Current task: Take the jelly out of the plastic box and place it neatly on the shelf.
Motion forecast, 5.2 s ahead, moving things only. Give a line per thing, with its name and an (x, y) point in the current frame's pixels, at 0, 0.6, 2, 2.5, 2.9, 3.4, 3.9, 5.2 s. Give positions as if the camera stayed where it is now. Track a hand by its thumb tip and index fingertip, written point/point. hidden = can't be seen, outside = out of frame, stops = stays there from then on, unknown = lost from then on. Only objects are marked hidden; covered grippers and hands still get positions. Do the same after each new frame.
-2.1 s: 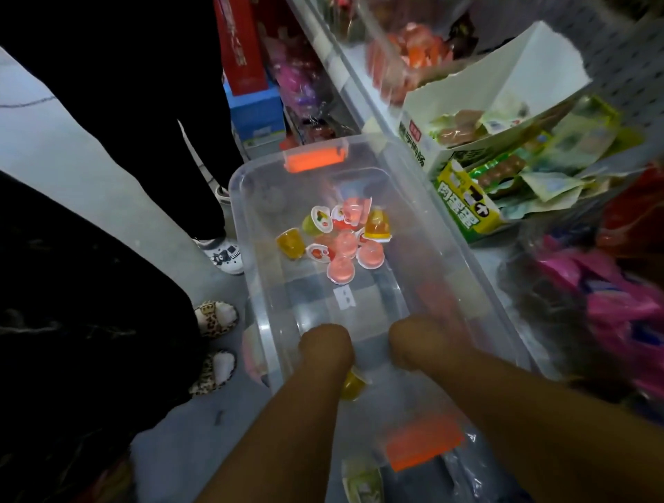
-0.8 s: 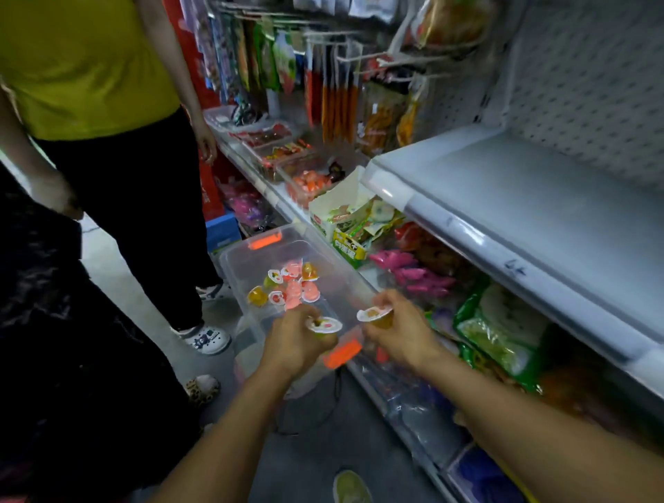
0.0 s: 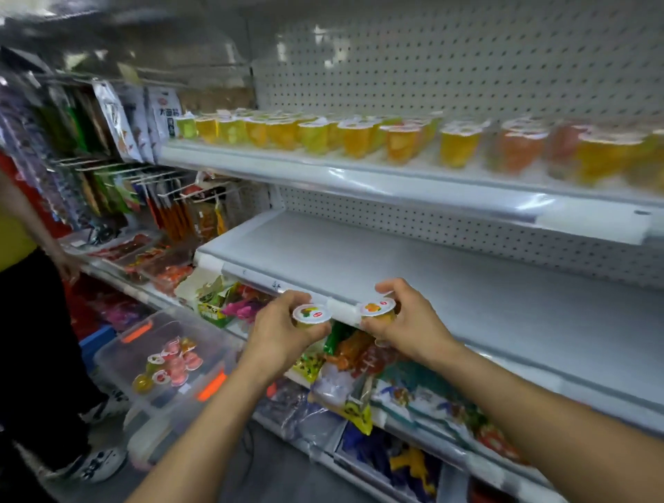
green jelly cup: (310, 317) outside outside outside outside outside outside outside
orange jelly cup: (378, 311) outside outside outside outside stops
left hand: (328, 331)/(312, 302) outside outside outside outside outside outside (130, 390)/(128, 384)
right hand: (360, 321)/(373, 287) outside outside outside outside outside outside (192, 356)/(194, 342)

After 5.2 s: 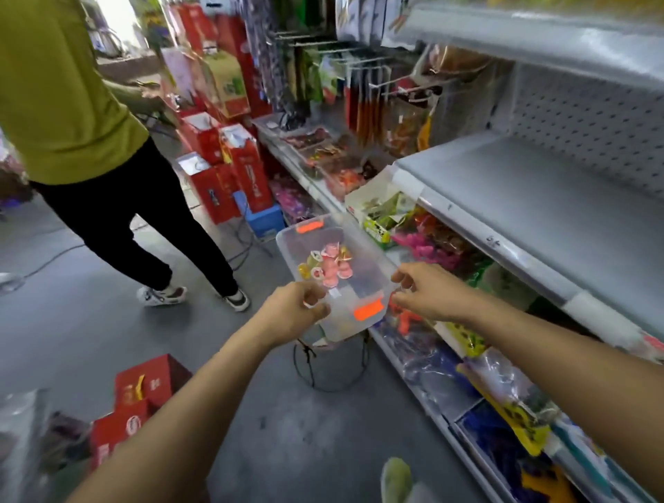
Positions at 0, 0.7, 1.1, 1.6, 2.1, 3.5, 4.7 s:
pink jelly cup: (330, 280) (330, 280) (335, 283) (342, 288) (362, 271) hidden hidden
left hand: (329, 305)/(325, 295) (324, 256)/(325, 257) (323, 265)/(314, 269) (332, 275)/(315, 272) (332, 263)/(336, 270) unknown
right hand: (393, 297)/(392, 279) (335, 268)/(331, 259) (328, 278)/(329, 273) (337, 285)/(346, 281) (362, 264)/(361, 274) unknown

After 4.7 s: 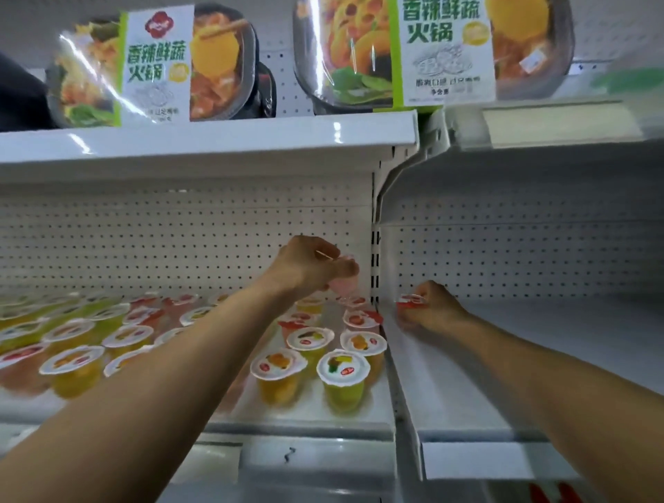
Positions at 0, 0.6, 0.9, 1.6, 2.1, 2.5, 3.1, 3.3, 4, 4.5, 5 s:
pink jelly cup: (343, 278) (383, 285) (412, 291) (412, 326) stops
left hand: (360, 263)/(341, 254) (407, 269)/(378, 254) (435, 275)/(400, 266) (384, 284)/(373, 282) (344, 324)/(325, 290) outside unknown
right hand: (399, 309)/(411, 314) (396, 301)/(393, 279) (404, 316)/(403, 302) (412, 348)/(410, 332) (409, 328)/(404, 286) (108, 400)/(110, 348) outside outside outside outside outside

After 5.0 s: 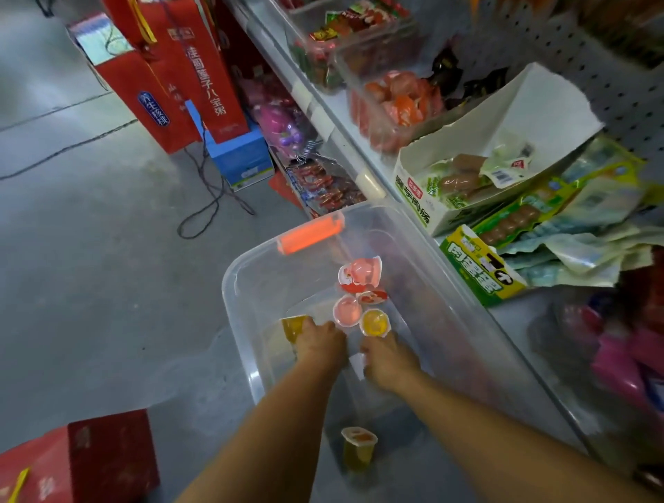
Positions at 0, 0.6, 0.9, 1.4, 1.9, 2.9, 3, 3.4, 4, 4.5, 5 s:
pink jelly cup: (394, 359) (443, 438) hidden hidden hidden hidden hidden hidden hidden hidden hidden
left hand: (339, 353)/(336, 336) (373, 402)/(381, 393) unknown
right hand: (360, 357)/(360, 350) (438, 437)/(426, 417) unknown

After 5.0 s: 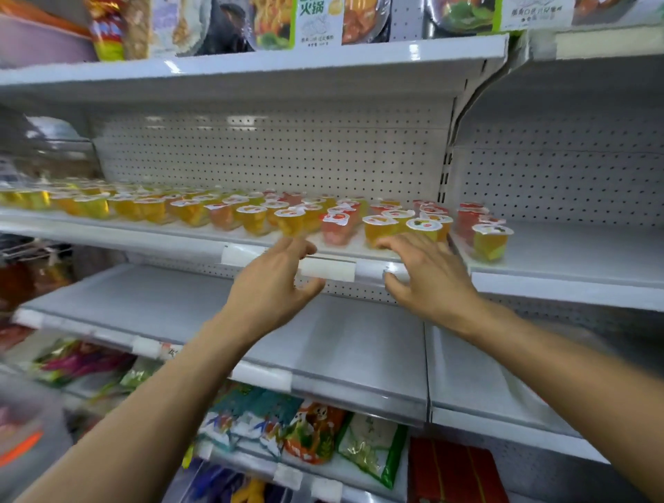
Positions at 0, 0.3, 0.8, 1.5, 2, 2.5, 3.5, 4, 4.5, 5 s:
yellow jelly cup: hidden hidden (8, 438) (8, 438) (8, 438) (7, 453) outside (3, 350) (219, 325) (421, 282)
yellow jelly cup: outside outside outside outside hidden hidden outside outside (140, 320) (338, 263)
left hand: (325, 276)/(317, 247) (173, 298)/(165, 264) outside outside outside outside outside outside (167, 329)/(161, 302) (360, 268)/(345, 237)
right hand: (384, 272)/(375, 241) (206, 278)/(200, 248) outside outside (2, 433)/outside (15, 447)/(10, 443) outside outside (200, 327)/(220, 302) (403, 284)/(419, 255)

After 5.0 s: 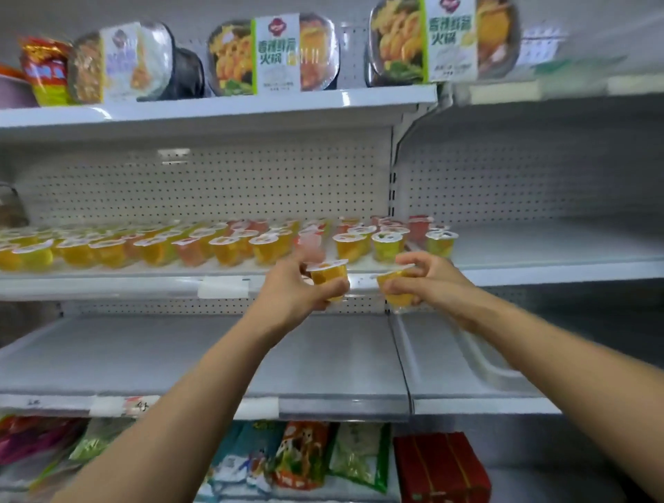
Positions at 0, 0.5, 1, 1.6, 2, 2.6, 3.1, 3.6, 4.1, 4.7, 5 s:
yellow jelly cup: (397, 286) (489, 233) (455, 221) (447, 221) (447, 221) (447, 221) (447, 221) (447, 221) hidden hidden hidden
yellow jelly cup: (329, 279) (412, 214) (420, 193) (431, 194) (459, 188) (468, 220) (469, 225) (469, 225) hidden hidden hidden
left hand: (347, 281)/(327, 256) (427, 219)/(409, 200) (429, 195)/(411, 181) (442, 197)/(419, 178) (476, 196)/(445, 165) (440, 205)/(426, 197) (433, 203)/(420, 193) (324, 245)/(308, 218) outside outside outside
right hand: (383, 290)/(391, 264) (478, 231)/(491, 217) (446, 224)/(452, 222) (449, 188)/(457, 189) (456, 186)/(451, 187) (454, 224)/(462, 224) (459, 217)/(470, 201) (379, 224)/(369, 198) (39, 347)/(34, 310) outside outside

